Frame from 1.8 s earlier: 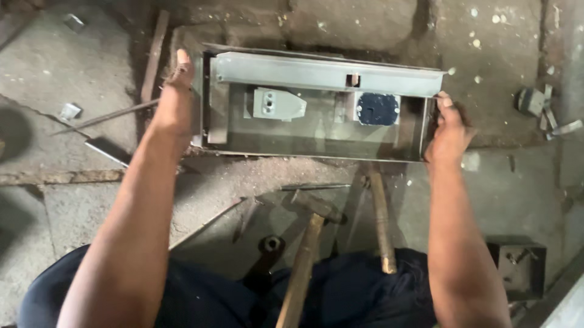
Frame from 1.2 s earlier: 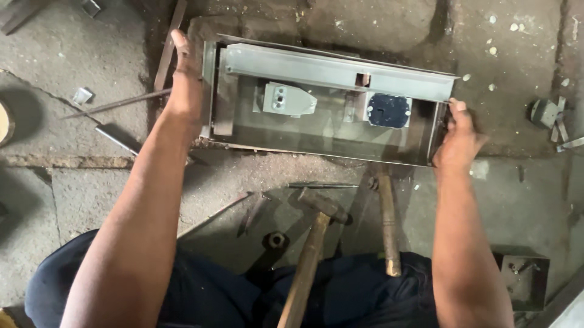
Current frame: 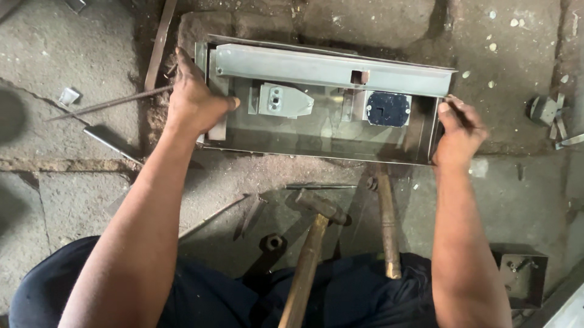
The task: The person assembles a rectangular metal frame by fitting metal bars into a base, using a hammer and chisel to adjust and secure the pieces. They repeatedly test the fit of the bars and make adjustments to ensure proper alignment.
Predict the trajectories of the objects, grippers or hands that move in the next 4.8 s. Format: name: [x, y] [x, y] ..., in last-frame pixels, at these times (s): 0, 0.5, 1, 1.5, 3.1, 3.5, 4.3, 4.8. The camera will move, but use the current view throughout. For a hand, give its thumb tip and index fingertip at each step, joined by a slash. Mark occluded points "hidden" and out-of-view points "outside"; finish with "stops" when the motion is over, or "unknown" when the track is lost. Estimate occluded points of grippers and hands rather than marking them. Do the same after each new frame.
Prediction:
rectangular steel tray with lock parts: [324, 102] [324, 100] [329, 97] [326, 95] [380, 98] [391, 102] [428, 123] [428, 123]
steel channel bar with square hole and cross arm: [330, 71] [339, 70] [337, 66] [332, 65] [489, 99] [440, 188] [517, 235] [360, 156]
rectangular iron block: hidden hidden hidden hidden [130, 183] [130, 183] [130, 183] [142, 158]
left hand: [237, 102]/[169, 47] [233, 82]/[219, 64] [236, 87]/[189, 58] [236, 82]/[223, 60] [302, 140]/[265, 122] [311, 148]/[292, 137] unknown
right hand: [443, 108]/[452, 104] [455, 106]/[459, 99] [462, 100]/[460, 100] [459, 100]/[458, 100] [567, 181]/[582, 182] [486, 245]/[496, 242] [394, 285]/[403, 287] [342, 250]/[346, 244]

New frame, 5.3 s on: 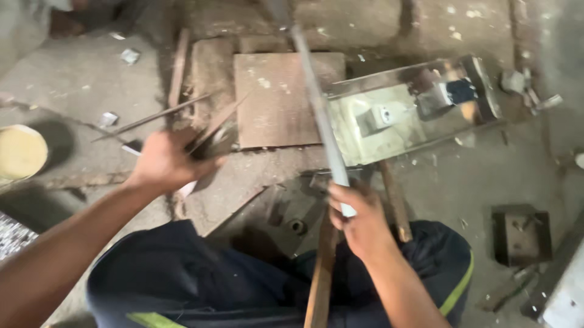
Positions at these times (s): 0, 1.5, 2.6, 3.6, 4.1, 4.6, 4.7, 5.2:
steel channel bar with square hole and cross arm: [322, 123] [278, 125] [275, 117] [273, 109] [278, 109] [273, 120] [274, 103] [274, 107]
flat metal file: [217, 126] hidden [314, 116] [286, 107] [285, 109] [289, 117] [312, 96] [377, 121]
left hand: [216, 165]/[198, 148] [269, 94]/[276, 89] [268, 112]/[286, 76] [282, 124]/[286, 103] [282, 125]/[285, 105] [283, 120]/[288, 99] [279, 123]/[286, 101] [276, 115]/[290, 91]
right hand: [331, 190]/[327, 186] [275, 218]/[303, 203] [407, 73]/[354, 106] [319, 68]/[315, 109] [331, 59]/[329, 108] [333, 65]/[329, 108] [376, 64]/[356, 113] [330, 122]/[357, 102]

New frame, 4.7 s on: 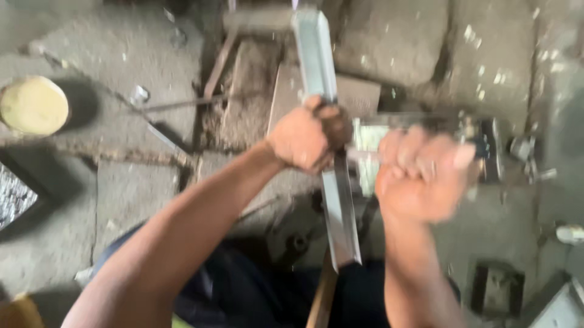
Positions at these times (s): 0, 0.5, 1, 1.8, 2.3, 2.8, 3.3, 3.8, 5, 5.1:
steel channel bar with square hole and cross arm: [328, 141] [326, 144] [298, 137] [320, 146] [327, 141] [323, 150] [322, 139] [329, 143] [329, 150] [330, 150]
flat metal file: [388, 157] [426, 186] [452, 206] [430, 163] [366, 118] [364, 125] [354, 104] [345, 109] [370, 109] [359, 112]
left hand: [328, 161]/[340, 143] [326, 152]/[345, 134] [338, 140]/[306, 136] [334, 121]/[310, 120] [325, 137]/[305, 105] [328, 140]/[296, 130] [322, 140]/[301, 131] [327, 139]/[303, 134] [327, 143]/[310, 143] [327, 144]/[311, 144]
right hand: [465, 152]/[424, 182] [413, 192]/[427, 174] [369, 204]/[382, 175] [568, 168]/[485, 169] [450, 89]/[407, 105] [439, 88]/[404, 113] [447, 65]/[401, 99] [420, 57]/[385, 95] [454, 50]/[403, 86] [451, 53]/[401, 88]

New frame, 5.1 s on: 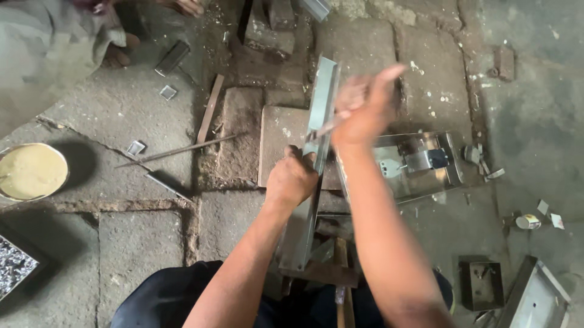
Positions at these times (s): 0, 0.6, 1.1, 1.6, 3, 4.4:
steel channel bar with square hole and cross arm: [311, 161] [312, 153] [315, 159] [301, 144] [304, 165] [303, 159]
flat metal file: [336, 123] [323, 113] [327, 123] hidden [303, 143] [375, 120]
right hand: [399, 70]/[365, 100] [374, 63]/[358, 97] [357, 76]/[344, 103] [345, 95]/[339, 104] [344, 75]/[340, 105] [437, 98]/[415, 123]

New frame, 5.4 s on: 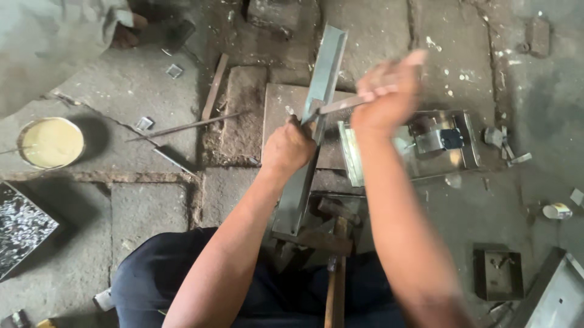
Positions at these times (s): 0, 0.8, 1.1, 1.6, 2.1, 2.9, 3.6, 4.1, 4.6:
rectangular steel tray with lock parts: [411, 148] [411, 148] [411, 148] [411, 148] [411, 148] [403, 151] [343, 127] [347, 127] [331, 134]
steel channel bar with square hole and cross arm: [310, 130] [201, 61] [208, 84] [222, 85] [269, 125] [474, 139] [378, 106] [366, 102] [342, 112]
flat metal file: [351, 102] [326, 125] [227, 145] hidden hidden [162, 149] stops
rectangular iron block: hidden [296, 139] [296, 139] [300, 141] [287, 166] [274, 192] stops
left hand: [303, 127]/[294, 130] [198, 70]/[175, 78] [210, 94]/[185, 105] [227, 98]/[193, 106] [276, 134]/[241, 130] [361, 167]/[323, 148] [263, 117]/[253, 113] [269, 118]/[255, 112] [272, 126]/[227, 81]
right hand: [411, 70]/[390, 97] [377, 73]/[360, 107] [241, 68]/[230, 76] [278, 142]/[316, 113] [257, 192]/[250, 170] [478, 194]/[511, 184] [375, 120]/[394, 118] [360, 116]/[367, 98] [421, 130]/[436, 123]

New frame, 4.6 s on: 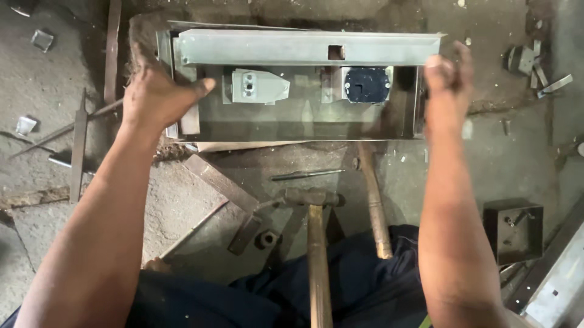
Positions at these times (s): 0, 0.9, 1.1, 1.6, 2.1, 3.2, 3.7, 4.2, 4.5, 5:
rectangular steel tray with lock parts: [297, 84] [298, 76] [297, 75] [299, 80] [292, 79] [294, 76] [271, 79] [275, 72] [271, 77] [291, 78]
steel channel bar with square hole and cross arm: [308, 47] [308, 42] [311, 42] [315, 45] [302, 44] [295, 43] [283, 44] [290, 38] [327, 40] outside
left hand: [213, 83]/[124, 23] [137, 37]/[152, 41] [144, 37]/[171, 49] [141, 26]/[150, 47] [138, 26]/[165, 42] [157, 56]/[165, 64] [154, 56]/[163, 61] [146, 53]/[159, 62] [153, 56]/[161, 64] [163, 48]/[151, 47]
right hand: [432, 61]/[459, 45] [436, 62]/[438, 57] [440, 64]/[441, 58] [437, 63]/[439, 65] [435, 61]/[432, 63] [294, 60]/[290, 61] [289, 62]/[291, 59] [295, 64]/[297, 50] [314, 61]/[322, 56] [449, 86]/[466, 88]

